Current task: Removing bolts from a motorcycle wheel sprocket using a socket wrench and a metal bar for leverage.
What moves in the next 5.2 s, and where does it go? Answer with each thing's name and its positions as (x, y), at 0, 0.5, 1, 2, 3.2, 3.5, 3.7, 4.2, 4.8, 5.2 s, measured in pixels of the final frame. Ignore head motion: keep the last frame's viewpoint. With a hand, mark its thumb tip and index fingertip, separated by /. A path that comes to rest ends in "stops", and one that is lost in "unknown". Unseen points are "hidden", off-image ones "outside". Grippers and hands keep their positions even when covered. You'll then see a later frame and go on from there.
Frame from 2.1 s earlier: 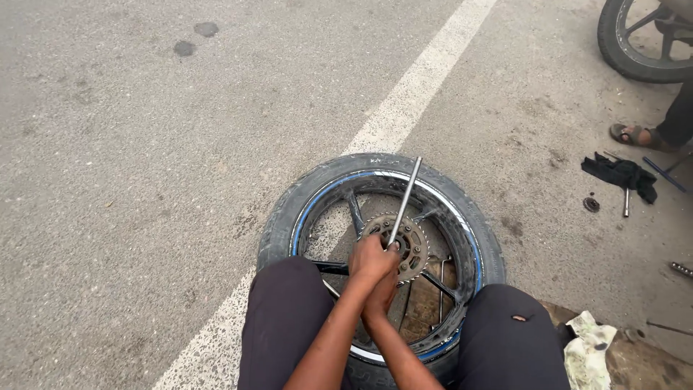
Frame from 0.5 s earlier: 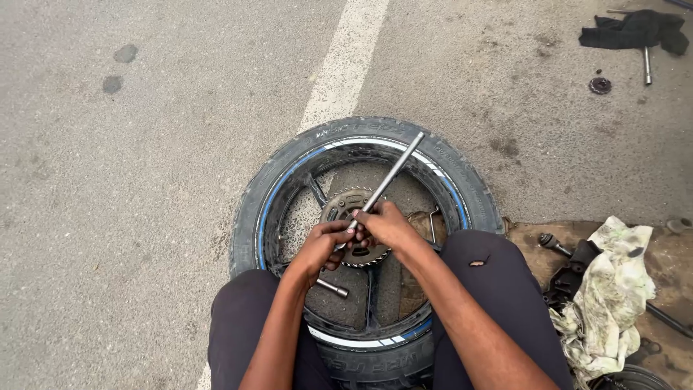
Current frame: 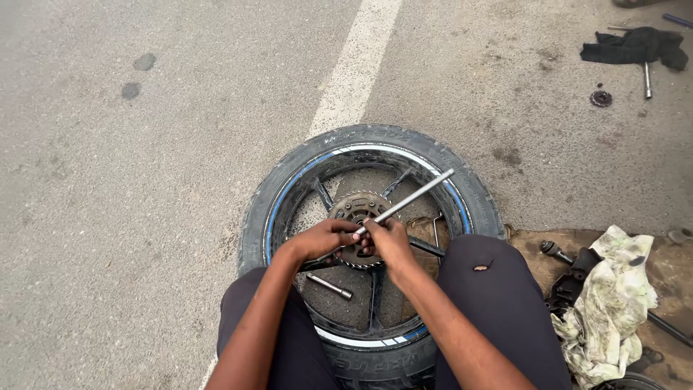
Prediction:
steel sliding T-handle socket wrench: (398, 206) (390, 200) (391, 211) (390, 212) (318, 254) (322, 279) (322, 246) (365, 262) (331, 309) (351, 201)
left hand: (357, 240)/(363, 231) (363, 239)/(366, 223) (361, 248)/(371, 237) (372, 252)/(371, 249) unknown
right hand: (367, 222)/(365, 228) (364, 220)/(364, 228) (458, 131)/(412, 149) (572, 205)/(539, 200) (237, 256)/(252, 243) (283, 291)/(263, 281) (290, 279)/(271, 269) (363, 288)/(382, 281) (298, 276)/(333, 270) (338, 210)/(374, 210)

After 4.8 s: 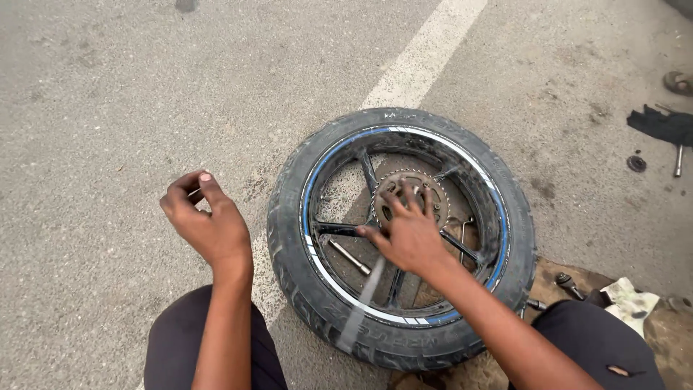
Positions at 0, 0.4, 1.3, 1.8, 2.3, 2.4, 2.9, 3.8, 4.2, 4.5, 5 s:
steel sliding T-handle socket wrench: (380, 265) (420, 179) (423, 225) (399, 183) (413, 261) (430, 263) (435, 191) (421, 205) (436, 200) (480, 214) (488, 210)
left hand: (208, 178)/(204, 177) (240, 175)/(242, 177) (249, 173)/(258, 175) (287, 168)/(295, 171) (273, 170)/(280, 170) (286, 170)/(293, 172) (342, 175)/(340, 179) (398, 204)/(401, 191) (393, 201)/(396, 191) (392, 201)/(397, 190) (423, 220)/(428, 188)
right hand: (365, 226)/(387, 234) (411, 182)/(434, 195) (396, 228)/(422, 242) (402, 163)/(414, 157) (427, 202)/(437, 201) (416, 213)/(435, 207) (420, 195)/(424, 188) (417, 216)/(423, 202) (434, 217)/(436, 202) (433, 231)/(421, 218) (426, 235)/(416, 196)

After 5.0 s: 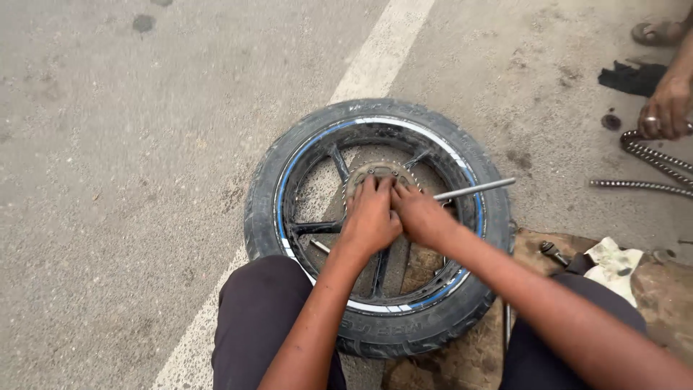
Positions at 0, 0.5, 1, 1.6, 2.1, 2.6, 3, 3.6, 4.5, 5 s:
steel sliding T-handle socket wrench: (453, 194) (446, 205) (453, 191) (451, 185) (450, 175) (454, 178) (457, 173) (415, 192) (392, 215) (442, 254)
left hand: (388, 213)/(389, 180) (422, 224)/(418, 211) (414, 217)/(428, 206) (413, 214)/(420, 193) (421, 212)/(426, 186) (423, 222)/(424, 182) (427, 217)/(427, 181) (494, 261)/(474, 242) (417, 316)/(414, 303) (447, 265)/(450, 262)
right hand: (400, 227)/(385, 189) (416, 261)/(400, 240) (634, 273)/(577, 264) (626, 202)/(565, 212) (596, 255)/(585, 228) (664, 210)/(631, 211) (558, 154)/(514, 184) (353, 122)/(360, 145) (314, 232)/(332, 233) (455, 291)/(444, 279)

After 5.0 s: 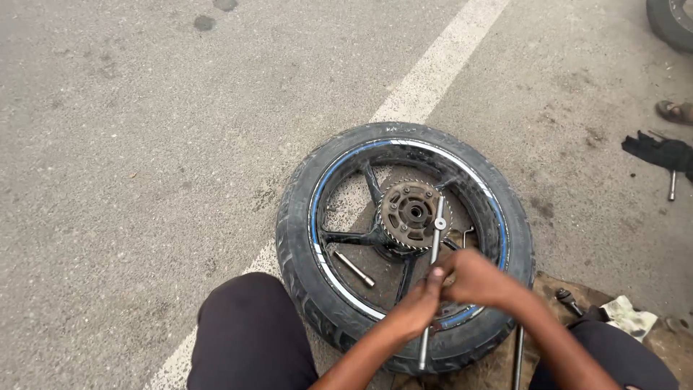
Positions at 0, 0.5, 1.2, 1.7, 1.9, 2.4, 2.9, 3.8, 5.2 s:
steel sliding T-handle socket wrench: (434, 260) (464, 209) (391, 230) (463, 201) (430, 182) (461, 214) (419, 252) (417, 177) (546, 266)
left hand: (438, 269)/(440, 271) (498, 323)/(480, 291) (471, 334)/(469, 312) (470, 332)/(469, 314) (467, 332)/(465, 312) (467, 330)/(464, 311) (463, 328)/(458, 311) (451, 328)/(446, 309) (405, 224)/(398, 212)
right hand: (441, 295)/(432, 284) (443, 223)/(422, 209) (425, 230)/(412, 220) (427, 207)/(447, 219) (431, 217)/(426, 208) (456, 213)/(465, 223) (447, 234)/(418, 215) (427, 214)/(436, 207) (427, 225)/(425, 218)

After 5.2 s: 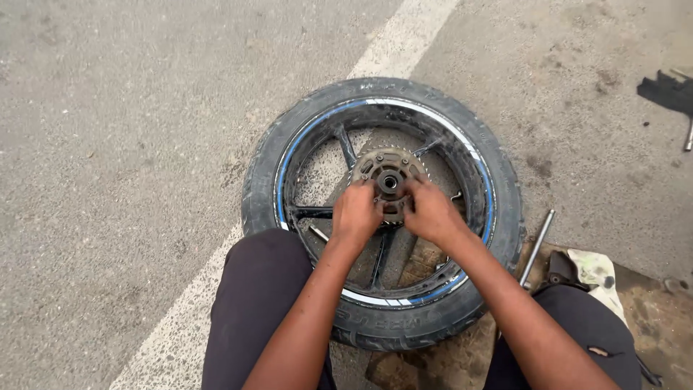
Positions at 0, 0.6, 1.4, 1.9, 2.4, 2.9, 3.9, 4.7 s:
left hand: (382, 205)/(373, 192) (379, 212)/(377, 193) (389, 206)/(373, 209) (384, 208)/(371, 197) (391, 208)/(370, 202) (376, 212)/(371, 208) (379, 200)/(382, 193) (388, 198)/(393, 196)
right hand: (405, 205)/(403, 198) (404, 213)/(413, 193) (428, 172)/(432, 181) (417, 195)/(427, 186) (417, 195)/(427, 184) (420, 191)/(423, 178) (411, 199)/(421, 180) (418, 195)/(420, 190)

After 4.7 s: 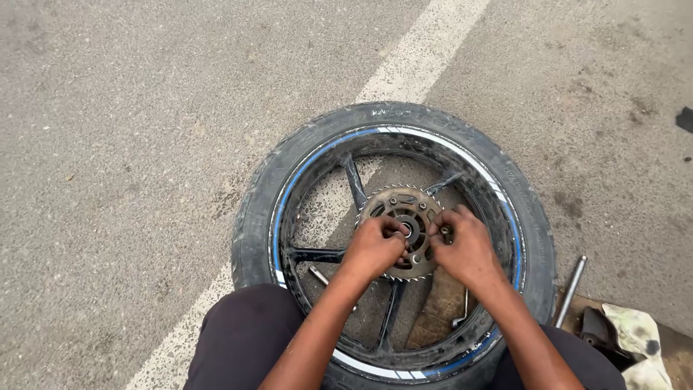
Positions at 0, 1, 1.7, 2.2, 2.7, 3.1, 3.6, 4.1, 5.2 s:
small metal sprocket nuts: (398, 236) hidden hidden hidden hidden hidden hidden (376, 215) (370, 215)
left hand: (399, 237)/(405, 234) (358, 229)/(368, 209) (378, 221)/(365, 206) (370, 220)/(365, 202) (368, 228)/(366, 201) (379, 221)/(364, 212) (376, 226)/(365, 208) (384, 221)/(365, 216) (360, 192)/(382, 199)
right hand: (435, 236)/(436, 229) (416, 207)/(424, 193) (418, 207)/(415, 195) (416, 200)/(413, 193) (384, 193)/(397, 185) (387, 205)/(392, 184) (390, 204)/(388, 189) (386, 210)/(386, 192) (390, 214)/(374, 204)

